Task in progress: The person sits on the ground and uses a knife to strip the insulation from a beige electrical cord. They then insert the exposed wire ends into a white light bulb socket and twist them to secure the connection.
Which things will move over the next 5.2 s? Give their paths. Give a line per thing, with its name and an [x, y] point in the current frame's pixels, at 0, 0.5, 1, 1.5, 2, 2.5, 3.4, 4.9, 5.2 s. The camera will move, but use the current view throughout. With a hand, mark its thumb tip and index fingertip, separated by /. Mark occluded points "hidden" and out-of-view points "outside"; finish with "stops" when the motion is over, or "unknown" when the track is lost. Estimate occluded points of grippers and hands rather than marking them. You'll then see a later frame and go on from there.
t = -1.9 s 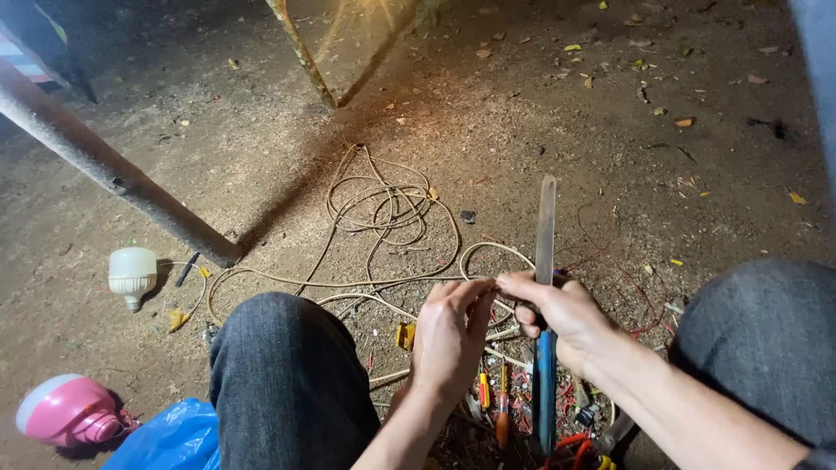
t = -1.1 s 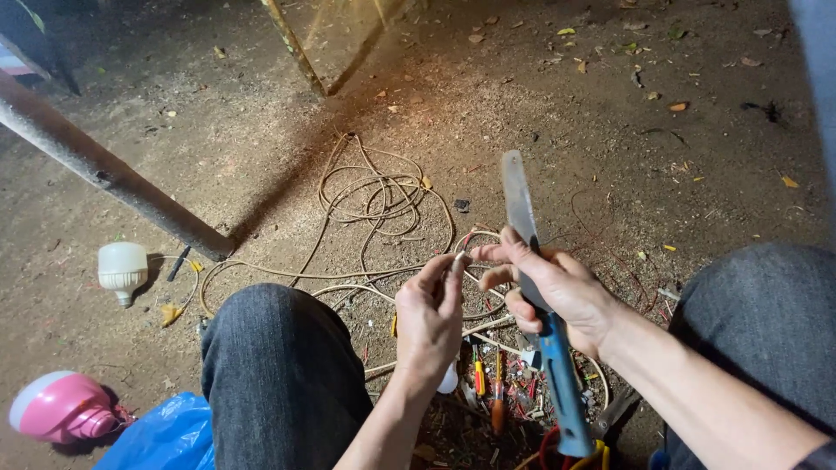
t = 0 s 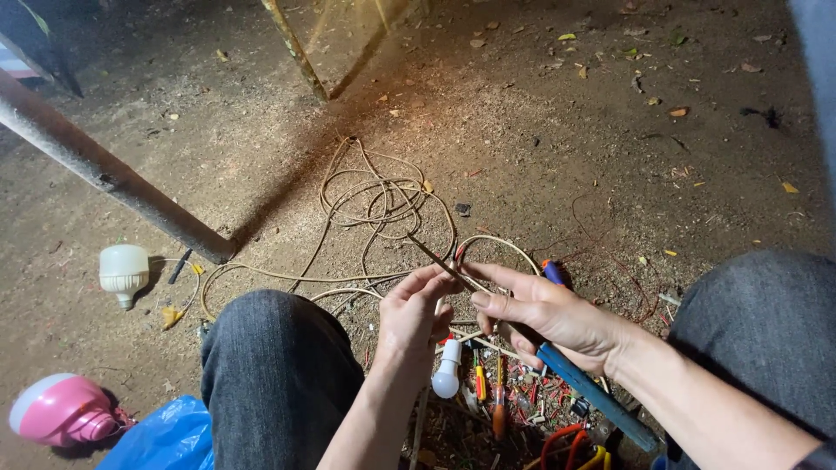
beige electrical cord: [452, 268] [452, 273] [453, 276] [455, 281] [453, 286] [454, 294] [456, 303] [463, 290] [465, 288]
left hand: [448, 272]/[449, 267] [447, 280]/[449, 279] [447, 280]/[454, 281] [451, 288]/[453, 291] [449, 290]/[453, 289] [450, 294]/[454, 291] [454, 308]/[459, 303] [461, 277]/[468, 318] [461, 278]/[477, 318]
right hand: [476, 291]/[469, 264] [479, 298]/[465, 272] [478, 294]/[466, 275] [472, 303]/[473, 270] [472, 302]/[466, 275] [476, 306]/[470, 280] [474, 310]/[469, 289] [473, 306]/[472, 291] [481, 316]/[470, 287]

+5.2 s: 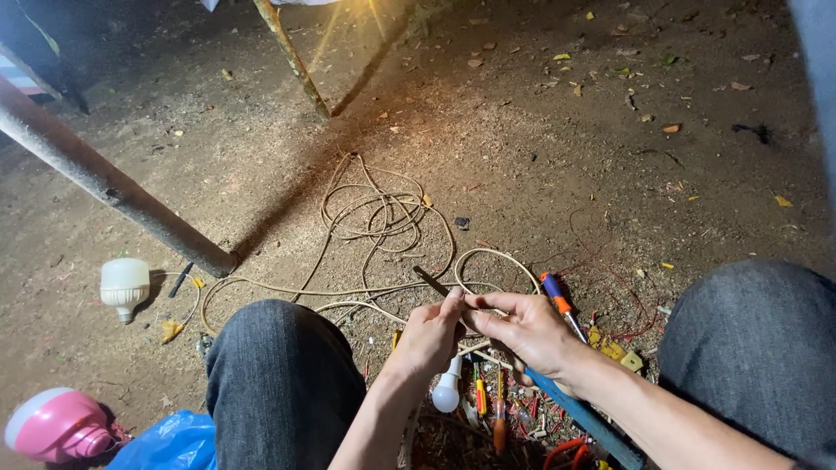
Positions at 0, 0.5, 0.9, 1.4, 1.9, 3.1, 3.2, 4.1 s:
knife with blue handle: [530, 371] [532, 373] [533, 373] [533, 372] [532, 368] [547, 351] [553, 334] [543, 353]
left hand: [459, 289]/[475, 329] [463, 293]/[472, 343] [465, 296]/[461, 348] [464, 294]/[456, 349] [465, 290]/[455, 345] [474, 311]/[464, 348] [458, 294]/[464, 338] [451, 303]/[458, 308]
right hand: [478, 326]/[467, 298] [475, 322]/[466, 306] [476, 325]/[467, 307] [476, 321]/[465, 307] [476, 315]/[464, 312] [498, 293]/[498, 277] [517, 270]/[523, 259] [501, 292]/[512, 265]

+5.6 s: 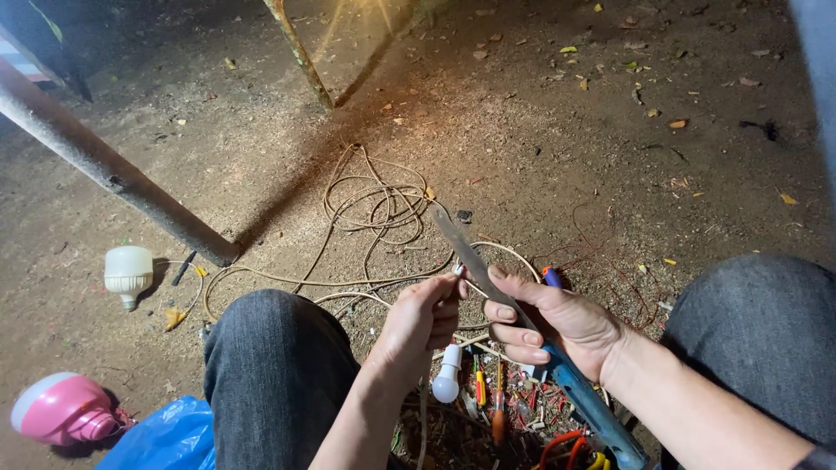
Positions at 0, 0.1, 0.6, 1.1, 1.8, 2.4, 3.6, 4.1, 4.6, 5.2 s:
knife with blue handle: [542, 343] [542, 344] [543, 346] [545, 348] [545, 353] [534, 358] [533, 352] [550, 319] [540, 340] [543, 353]
left hand: [447, 278]/[455, 300] [446, 277]/[452, 300] [444, 281]/[452, 296] [445, 285]/[453, 300] [451, 289]/[461, 304] [445, 290]/[448, 307] [451, 287]/[445, 303] [441, 284]/[443, 300] [443, 276]/[462, 276] [444, 283]/[459, 285]
right hand: [505, 278]/[496, 288] [505, 278]/[490, 287] [499, 281]/[476, 286] [491, 287]/[472, 285] [486, 294]/[471, 290] [480, 299]/[465, 273] [487, 286]/[468, 281] [526, 239]/[490, 241] [495, 262]/[482, 277] [485, 283]/[465, 284]

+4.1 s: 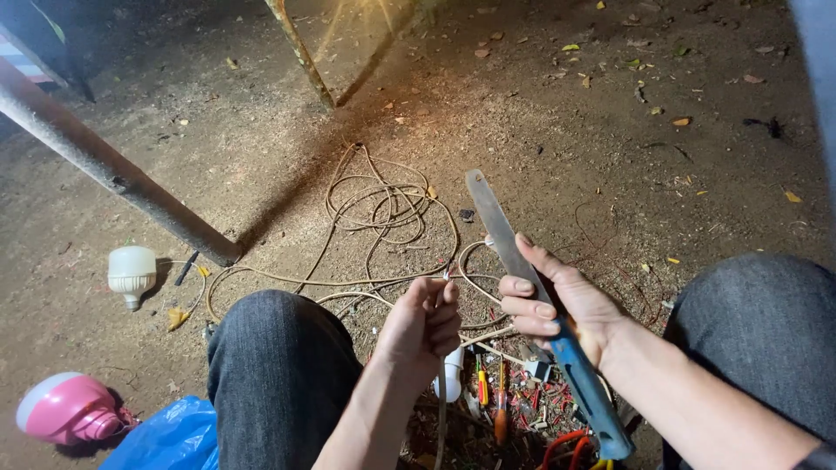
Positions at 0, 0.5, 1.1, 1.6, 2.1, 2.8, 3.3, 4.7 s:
knife with blue handle: [550, 319] [540, 339] [543, 353] [536, 357] [534, 359] [531, 357] stops
beige electrical cord: [445, 278] [445, 270] [450, 272] [454, 280] [454, 281] [456, 282] [458, 285] [457, 296]
left hand: [441, 284]/[443, 300] [443, 276]/[462, 276] [444, 282]/[459, 284] [452, 288]/[463, 293] [451, 287]/[462, 294] [453, 286]/[463, 287] [457, 292]/[468, 292] [457, 296]/[478, 294]
right hand: [526, 239]/[490, 241] [495, 262]/[482, 276] [485, 282]/[465, 284] [484, 302]/[456, 276] [482, 302]/[455, 275] [478, 309]/[460, 281] [476, 308]/[463, 284] [471, 309]/[469, 283]

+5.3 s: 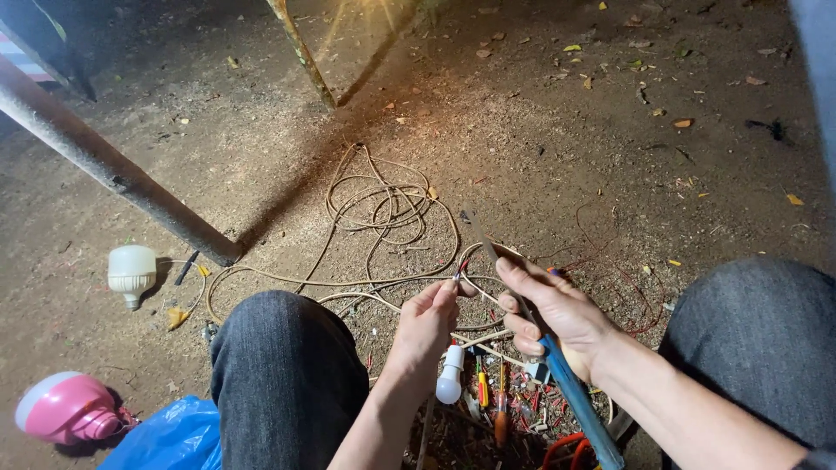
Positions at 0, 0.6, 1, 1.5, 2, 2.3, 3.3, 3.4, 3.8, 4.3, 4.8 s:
knife with blue handle: [546, 343] [548, 351] [549, 350] [550, 353] [553, 352] [552, 348] [542, 350] [542, 350] [547, 344] [540, 366] [540, 366]
beige electrical cord: [457, 279] [464, 277] [463, 276] [457, 280] [455, 283] [458, 284] [452, 297] [452, 297] [469, 290] [453, 290] [453, 288]
left hand: [450, 282]/[472, 297] [455, 281]/[473, 300] [456, 280]/[471, 287] [456, 288]/[464, 283] [465, 278]/[462, 291] [462, 289]/[464, 298] [433, 284]/[444, 315] [433, 281]/[482, 314] [465, 294]/[487, 301] [454, 295]/[465, 295] [451, 295]/[461, 292]
right hand: [512, 264]/[503, 272] [502, 276]/[476, 282] [509, 275]/[485, 282] [497, 246]/[516, 299] [505, 243]/[523, 298] [511, 264]/[470, 282] [502, 278]/[457, 298] [502, 278]/[458, 298] [511, 262]/[483, 282] [479, 314]/[464, 271] [480, 312]/[466, 275]

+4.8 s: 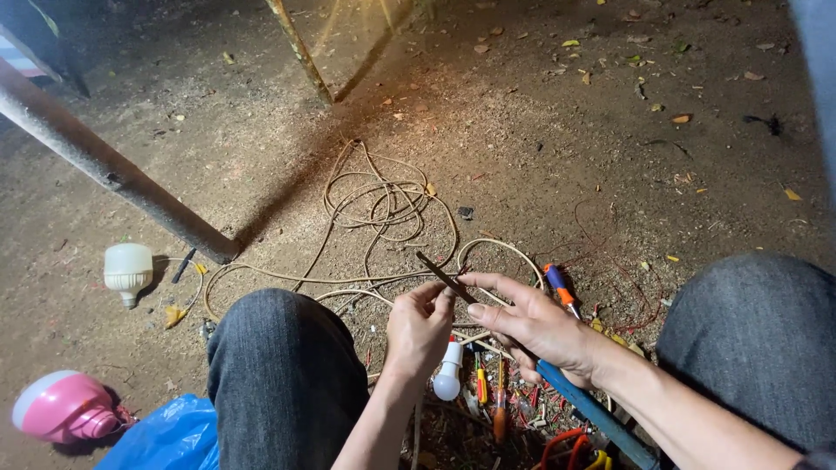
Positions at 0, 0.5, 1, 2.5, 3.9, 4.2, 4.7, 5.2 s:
knife with blue handle: [538, 364] [562, 361] [546, 340] [530, 355] [530, 348] [549, 389] [572, 425] [575, 427]
beige electrical cord: [451, 287] [456, 296] [461, 290] [475, 316] [481, 306] [444, 301] [462, 304] [471, 308]
left hand: [449, 294]/[459, 291] [454, 303]/[464, 306] [453, 294]/[474, 305] [465, 301]/[472, 297] [487, 316]/[495, 317] [445, 306]/[457, 303] [465, 309]/[476, 307] [475, 312]/[481, 315]
right hand: [478, 311]/[464, 274] [502, 290]/[482, 266] [498, 286]/[488, 290] [481, 314]/[477, 320] [493, 308]/[489, 311] [526, 336]/[525, 348] [564, 404]/[563, 408] [570, 412]/[568, 417]

